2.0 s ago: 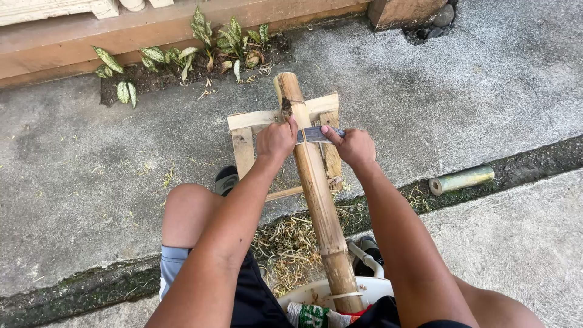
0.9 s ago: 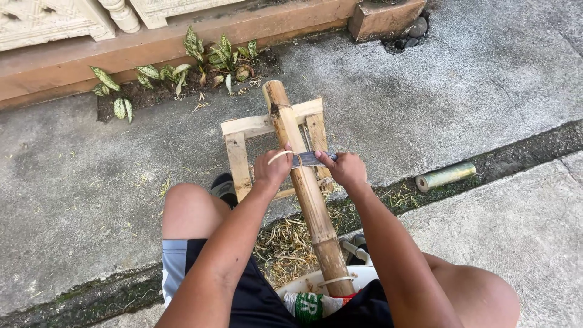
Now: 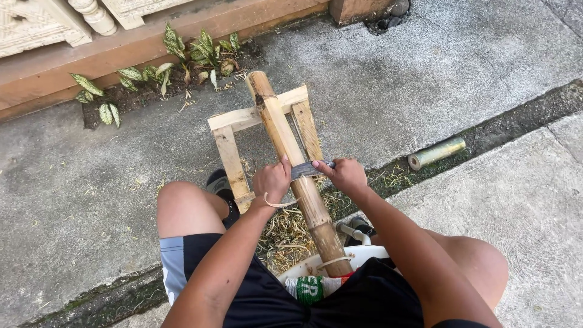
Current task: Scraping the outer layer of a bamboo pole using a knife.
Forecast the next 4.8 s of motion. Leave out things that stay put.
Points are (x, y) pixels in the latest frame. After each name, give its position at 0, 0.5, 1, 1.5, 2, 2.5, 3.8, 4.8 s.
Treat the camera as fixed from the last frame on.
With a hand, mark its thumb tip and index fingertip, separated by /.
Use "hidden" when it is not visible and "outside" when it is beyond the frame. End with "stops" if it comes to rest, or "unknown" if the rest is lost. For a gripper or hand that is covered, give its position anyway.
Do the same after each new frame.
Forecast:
curved sickle knife: (310, 168) (318, 185) (330, 203) (318, 186) (307, 163) (319, 188) (324, 185) (295, 118)
left hand: (286, 157)/(284, 176) (294, 175)/(293, 197) (307, 193)/(303, 213) (294, 173)/(293, 196) (283, 149)/(278, 170) (296, 178)/(293, 200) (303, 173)/(296, 192) (268, 106)/(270, 128)
right hand: (314, 165)/(337, 176) (324, 182)/(344, 193) (335, 200)/(355, 213) (324, 182)/(343, 194) (312, 162)/(332, 173) (325, 187)/(345, 194) (330, 181)/(343, 191) (298, 115)/(320, 128)

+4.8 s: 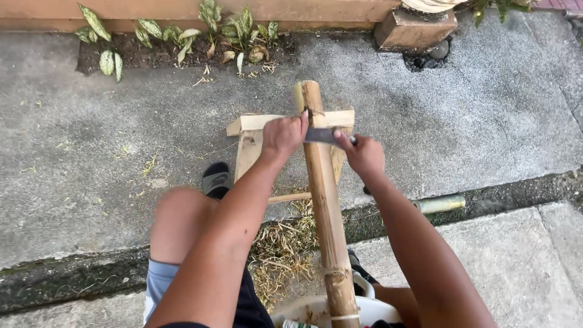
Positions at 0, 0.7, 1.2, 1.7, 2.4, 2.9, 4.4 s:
curved sickle knife: (329, 136) (320, 100) (322, 106) (325, 125) (330, 163) (339, 193) (319, 124)
left hand: (306, 113)/(298, 136) (296, 83)/(294, 106) (299, 90)/(295, 114) (301, 109)/(299, 131) (306, 148)/(302, 169) (314, 179)/(309, 200) (297, 105)/(292, 124)
right hand: (335, 135)/(351, 154) (325, 100)/(353, 115) (326, 108)/(356, 122) (329, 128)/(356, 141) (335, 166)/(364, 175) (344, 197)/(371, 206) (323, 123)/(349, 138)

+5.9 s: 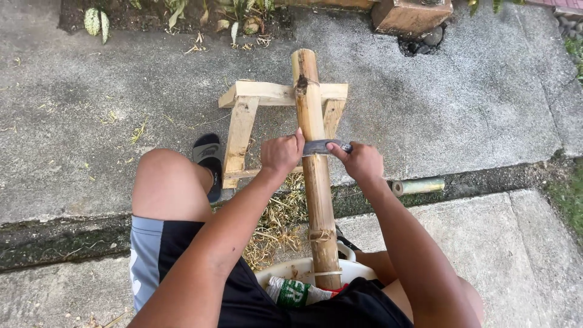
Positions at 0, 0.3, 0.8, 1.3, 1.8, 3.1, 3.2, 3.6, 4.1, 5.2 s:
curved sickle knife: (322, 146) (325, 164) (330, 213) (328, 210) (330, 224) (332, 174) (331, 153) (317, 91) (312, 75) (311, 82)
left hand: (301, 131)/(295, 156) (304, 150)/(296, 170) (308, 200)/(303, 221) (306, 196)/(300, 216) (309, 209)/(303, 230) (312, 155)/(304, 172) (310, 134)/(298, 140) (303, 60)/(293, 68) (291, 44)/(290, 52) (297, 56)/(275, 40)
right hand: (328, 149)/(352, 163) (331, 167)/(354, 177) (336, 216)/(358, 222) (335, 214)/(359, 220) (337, 227)/(359, 236) (339, 183)/(360, 195) (336, 159)/(358, 170) (318, 94)/(346, 108) (312, 81)/(343, 89) (310, 85)/(339, 93)

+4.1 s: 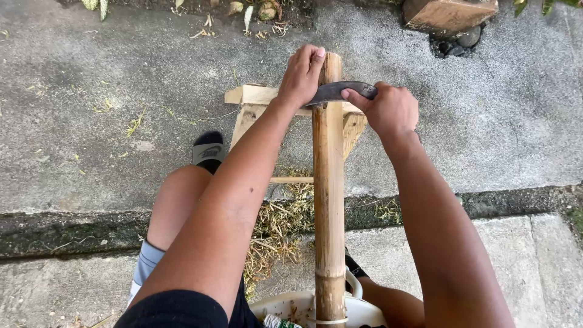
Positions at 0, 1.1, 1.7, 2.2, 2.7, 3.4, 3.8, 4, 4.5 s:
curved sickle knife: (342, 89) (339, 96) (342, 115) (340, 141) (343, 165) (350, 197) (351, 221) (350, 231) (344, 271)
left hand: (322, 50)/(319, 56) (326, 62)/(302, 38) (330, 84)/(307, 54) (329, 110)/(309, 79) (331, 135)/(312, 104) (337, 169)/(318, 137) (337, 192)/(318, 160) (338, 203)/(317, 170) (329, 243)/(310, 211)
right hand: (342, 98)/(377, 109) (339, 105)/(371, 116) (339, 126)/(371, 135) (339, 152)/(371, 160) (343, 178)/(373, 186) (352, 212)/(380, 216) (353, 235)/(381, 238) (352, 245)/(380, 250) (346, 282)/(373, 285)

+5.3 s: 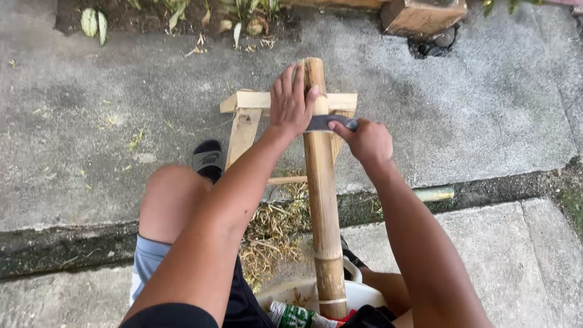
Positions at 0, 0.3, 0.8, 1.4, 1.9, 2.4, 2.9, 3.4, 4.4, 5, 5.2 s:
curved sickle knife: (329, 121) (329, 130) (333, 146) (338, 165) (341, 188) (342, 240) (370, 220) (396, 194) (362, 105) (343, 99) (346, 104)
left hand: (314, 88)/(298, 66) (316, 101)/(300, 74) (322, 118)/(306, 91) (326, 138)/(310, 110) (331, 162)/(315, 133) (324, 212)/(304, 186) (311, 171)/(294, 162) (334, 178)/(341, 177) (333, 182)/(324, 183) (329, 117)/(316, 114) (325, 69)/(308, 76)
right hand: (330, 128)/(357, 139) (329, 138)/(357, 148) (333, 154)/(362, 162) (337, 174)/(364, 182) (341, 197)/(370, 202) (344, 248)/(368, 251) (379, 228)/(391, 246) (404, 205)/(396, 224) (368, 112)/(385, 141) (348, 109)/(359, 133) (345, 113)/(358, 132)

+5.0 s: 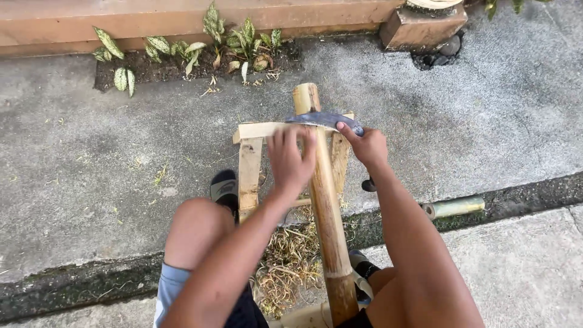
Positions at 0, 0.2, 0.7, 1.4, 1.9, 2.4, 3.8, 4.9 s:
curved sickle knife: (333, 119) (336, 123) (333, 121) (330, 121) (330, 120) (330, 122) (335, 153) (338, 190)
left hand: (313, 136)/(303, 135) (310, 95)/(297, 103) (316, 95)/(300, 118) (309, 97)/(296, 125) (308, 97)/(297, 125) (307, 100)/(297, 128) (308, 133)/(300, 161) (314, 175)/(306, 201)
right hand: (338, 128)/(355, 149) (337, 131)/(355, 148) (330, 128)/(346, 141) (325, 129)/(342, 144) (327, 128)/(342, 143) (327, 131)/(341, 144) (328, 160)/(345, 169) (336, 200)/(358, 204)

